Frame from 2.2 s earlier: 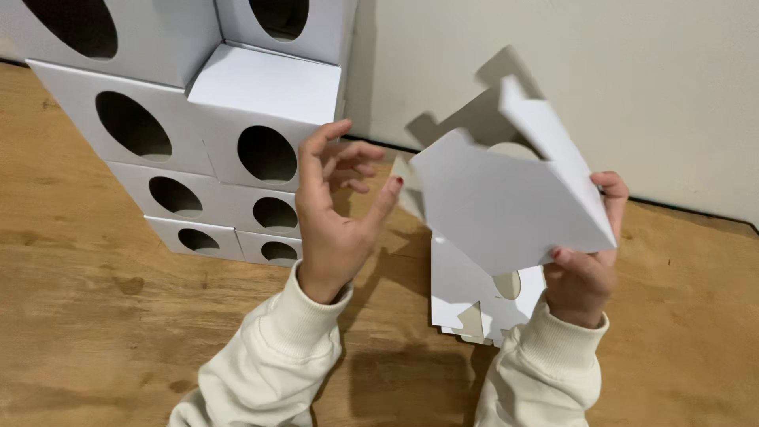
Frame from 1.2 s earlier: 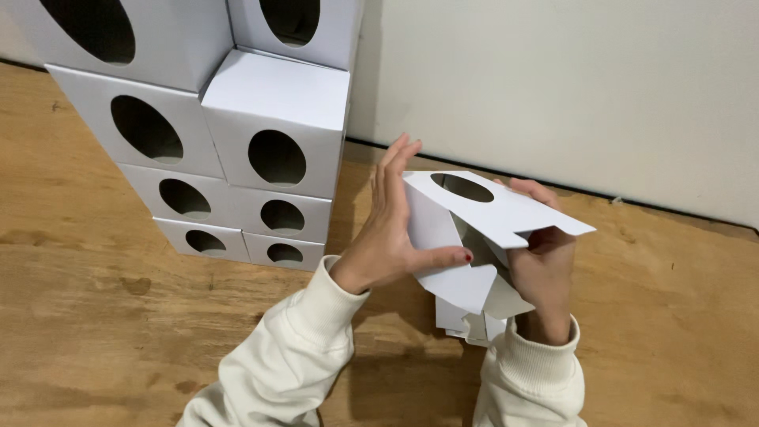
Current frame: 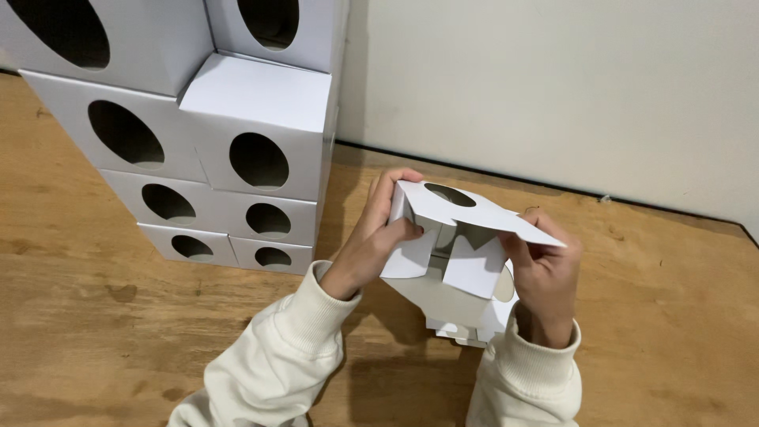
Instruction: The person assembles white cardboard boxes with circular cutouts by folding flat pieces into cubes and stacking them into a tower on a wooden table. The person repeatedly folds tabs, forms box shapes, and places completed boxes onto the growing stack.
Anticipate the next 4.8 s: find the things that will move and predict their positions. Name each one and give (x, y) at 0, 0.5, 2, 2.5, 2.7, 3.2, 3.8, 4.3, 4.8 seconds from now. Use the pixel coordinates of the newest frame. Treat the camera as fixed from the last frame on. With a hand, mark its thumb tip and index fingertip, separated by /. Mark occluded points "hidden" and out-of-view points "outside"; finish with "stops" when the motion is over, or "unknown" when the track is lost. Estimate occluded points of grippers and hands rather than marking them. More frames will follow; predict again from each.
white cardboard box with oval cutout: (454, 243) (454, 239) (460, 206) (467, 200) (461, 204) (447, 196) (448, 229) (431, 228) (432, 228)
left hand: (421, 238)/(422, 186) (414, 206)/(391, 231) (408, 229)/(392, 234) (405, 229)/(394, 237) (413, 231)/(391, 240) (385, 216)/(374, 227) (433, 235)/(435, 212) (419, 222)/(419, 208) (425, 229)/(425, 208)
right hand: (503, 233)/(508, 253) (501, 222)/(503, 251) (494, 235)/(516, 239) (502, 234)/(513, 262) (486, 241)/(515, 255) (485, 261)/(487, 220) (497, 218)/(490, 235) (453, 238)/(481, 201) (439, 250)/(457, 211)

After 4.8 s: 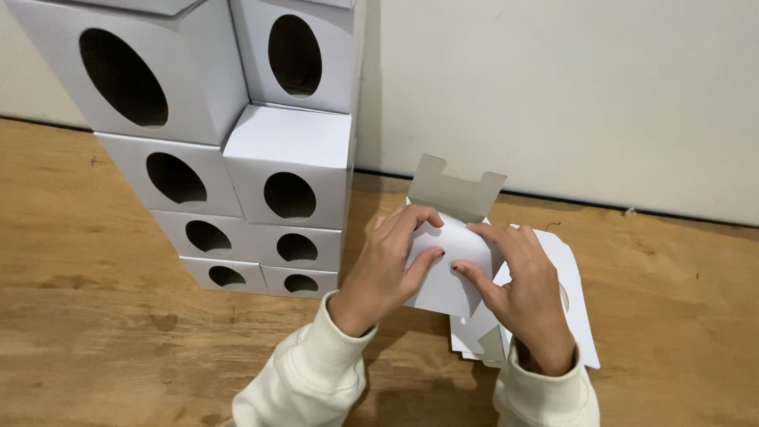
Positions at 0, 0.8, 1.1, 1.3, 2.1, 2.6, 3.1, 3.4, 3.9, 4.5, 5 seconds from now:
white cardboard box with oval cutout: (448, 251) (430, 274) (429, 272) (427, 276) (428, 271) (424, 267) (426, 269) (434, 272) (434, 280) (434, 287) (430, 297)
left hand: (441, 253)/(440, 233) (402, 273)/(416, 259) (413, 268)/(420, 266) (417, 277)/(416, 271) (416, 282)/(416, 276) (404, 289)/(405, 286) (404, 289)/(404, 285) (424, 275)/(418, 271) (416, 217)/(412, 224) (424, 277)/(429, 258) (421, 285)/(425, 266)
right hand: (456, 273)/(472, 233) (444, 299)/(443, 261) (445, 284)/(446, 270) (443, 280)/(441, 277) (437, 287)/(437, 283) (458, 290)/(453, 288) (457, 285)/(448, 273) (474, 240)/(487, 237) (470, 229)/(469, 262) (452, 300)/(436, 265) (442, 274)/(437, 273)

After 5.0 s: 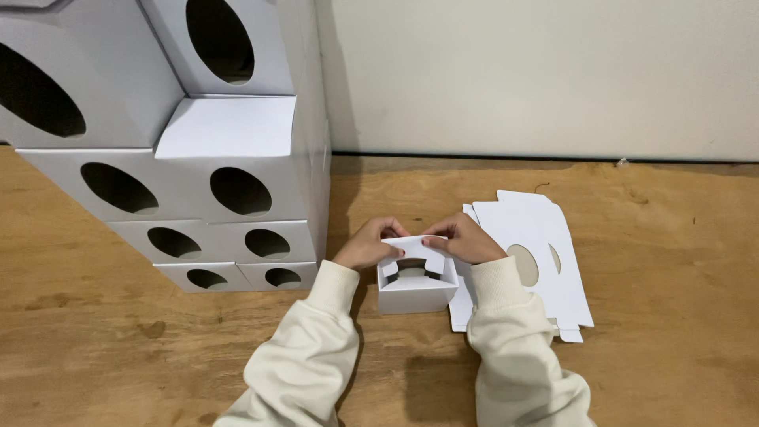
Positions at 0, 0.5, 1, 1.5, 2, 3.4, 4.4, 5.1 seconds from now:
white cardboard box with oval cutout: (415, 275) (410, 279) (414, 280) (415, 271) (420, 193) (404, 139) (152, 66) (190, 65)
left hand: (406, 264)/(409, 244) (412, 248)/(413, 248) (399, 253)/(412, 248) (395, 258)/(415, 246) (397, 202)/(388, 173) (336, 219)/(295, 188) (78, 130)/(108, 107) (159, 174)/(147, 136)
right hand: (425, 251)/(419, 251) (420, 248)/(414, 247) (439, 249)/(431, 250) (439, 239)/(424, 236) (434, 214)/(481, 159) (434, 199)/(460, 127) (179, 137)/(243, 89) (261, 158)/(284, 115)

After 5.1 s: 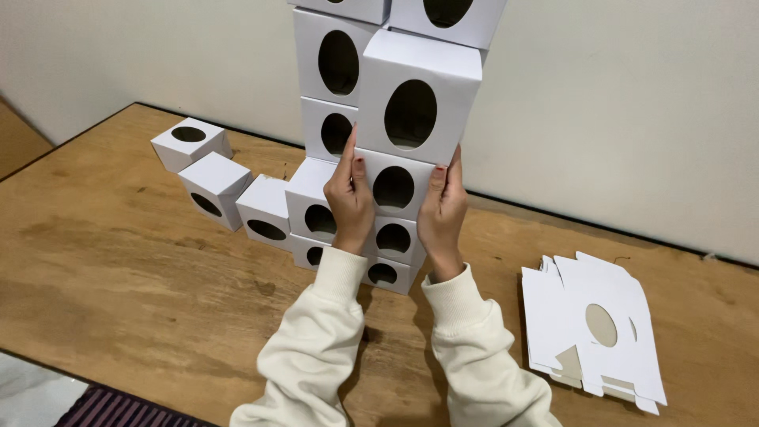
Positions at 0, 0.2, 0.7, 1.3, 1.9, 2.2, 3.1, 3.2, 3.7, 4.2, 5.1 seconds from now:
white cardboard box with oval cutout: (267, 212) (267, 212) (267, 212) (274, 203) (202, 172) (262, 167) (304, 165) (306, 168) (318, 171) (320, 170) (324, 180)
white cardboard box with oval cutout: (216, 190) (216, 190) (216, 190) (229, 189) (152, 108) (209, 70) (316, 76) stops
left hand: (359, 167)/(357, 138) (357, 170)/(353, 139) (199, 201)/(202, 184) (260, 248)/(236, 215) (200, 199)/(184, 175) (225, 138)/(240, 138) (292, 172)/(249, 112) (268, 148)/(227, 99) (283, 147)/(289, 113) (286, 151)/(285, 123) (213, 186)/(195, 162)
right hand: (442, 173)/(458, 145) (441, 181)/(455, 156) (262, 233)/(254, 211) (248, 232)/(243, 176) (194, 198)/(209, 118) (254, 186)/(267, 162) (328, 204)/(317, 188) (327, 208)/(317, 190) (455, 165)/(476, 133) (452, 184)/(493, 155) (212, 208)/(219, 188)

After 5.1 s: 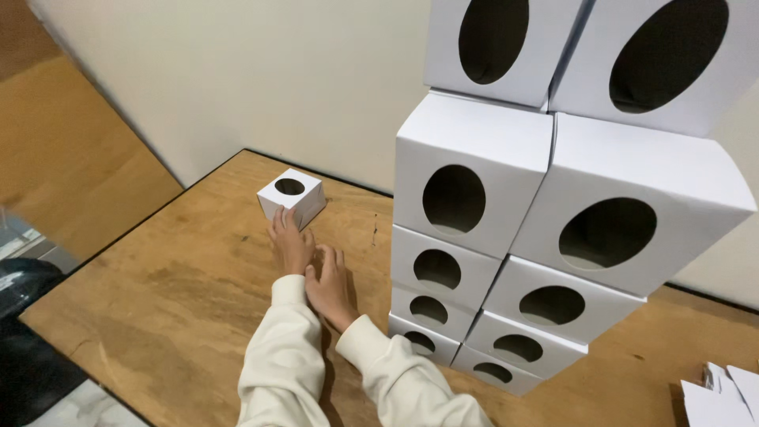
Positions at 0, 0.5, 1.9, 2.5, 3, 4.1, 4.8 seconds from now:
white cardboard box with oval cutout: (292, 198) (297, 207) (421, 43) (428, 61) (423, 69) stops
pile of flat white box blanks: (723, 401) (723, 401) (723, 401) (723, 401) (723, 401) outside outside
left hand: (309, 240)/(295, 216) (312, 240)/(308, 235) (411, 53)/(409, 55) (447, 104)/(406, 45) outside outside/(680, 376) (684, 416)/(670, 392)
right hand: (312, 276)/(319, 254) (321, 249)/(337, 238) (604, 141)/(682, 40) (548, 181)/(625, 93) outside outside outside

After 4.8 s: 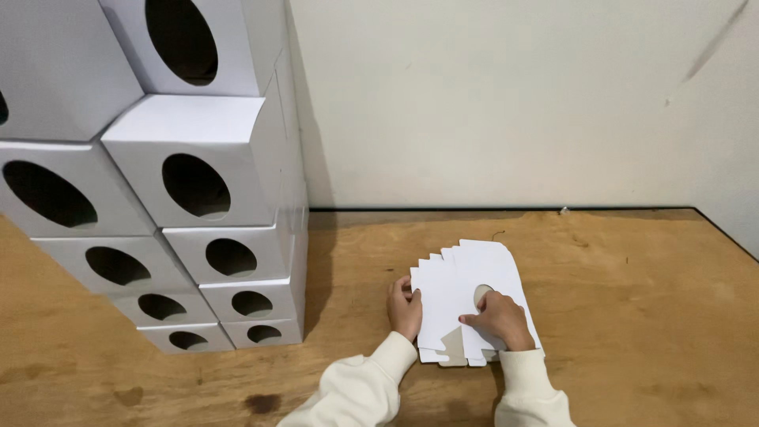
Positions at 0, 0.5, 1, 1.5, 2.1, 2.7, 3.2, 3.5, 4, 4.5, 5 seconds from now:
white cardboard box blank with oval cutout: (472, 299) (468, 267) (422, 292) (433, 286) (421, 256) (413, 259) (427, 274) (413, 267) (435, 268) (436, 272) (424, 255)
left hand: (417, 297)/(410, 285) (422, 285)/(400, 258) (393, 357)/(413, 251) (403, 315)/(397, 284) (360, 283)/(371, 301) (420, 327)/(386, 239) (426, 333)/(411, 251) (418, 315)/(402, 245) (421, 315)/(413, 253) (429, 323)/(415, 256) (416, 322)/(393, 247)
right hand: (463, 327)/(478, 317) (460, 271)/(478, 279) (424, 339)/(409, 303) (452, 342)/(434, 284) (494, 260)/(481, 279) (488, 286)/(500, 273) (429, 284)/(436, 274) (405, 295)/(414, 284) (410, 290)/(414, 310) (414, 287)/(422, 299) (453, 286)/(455, 291)

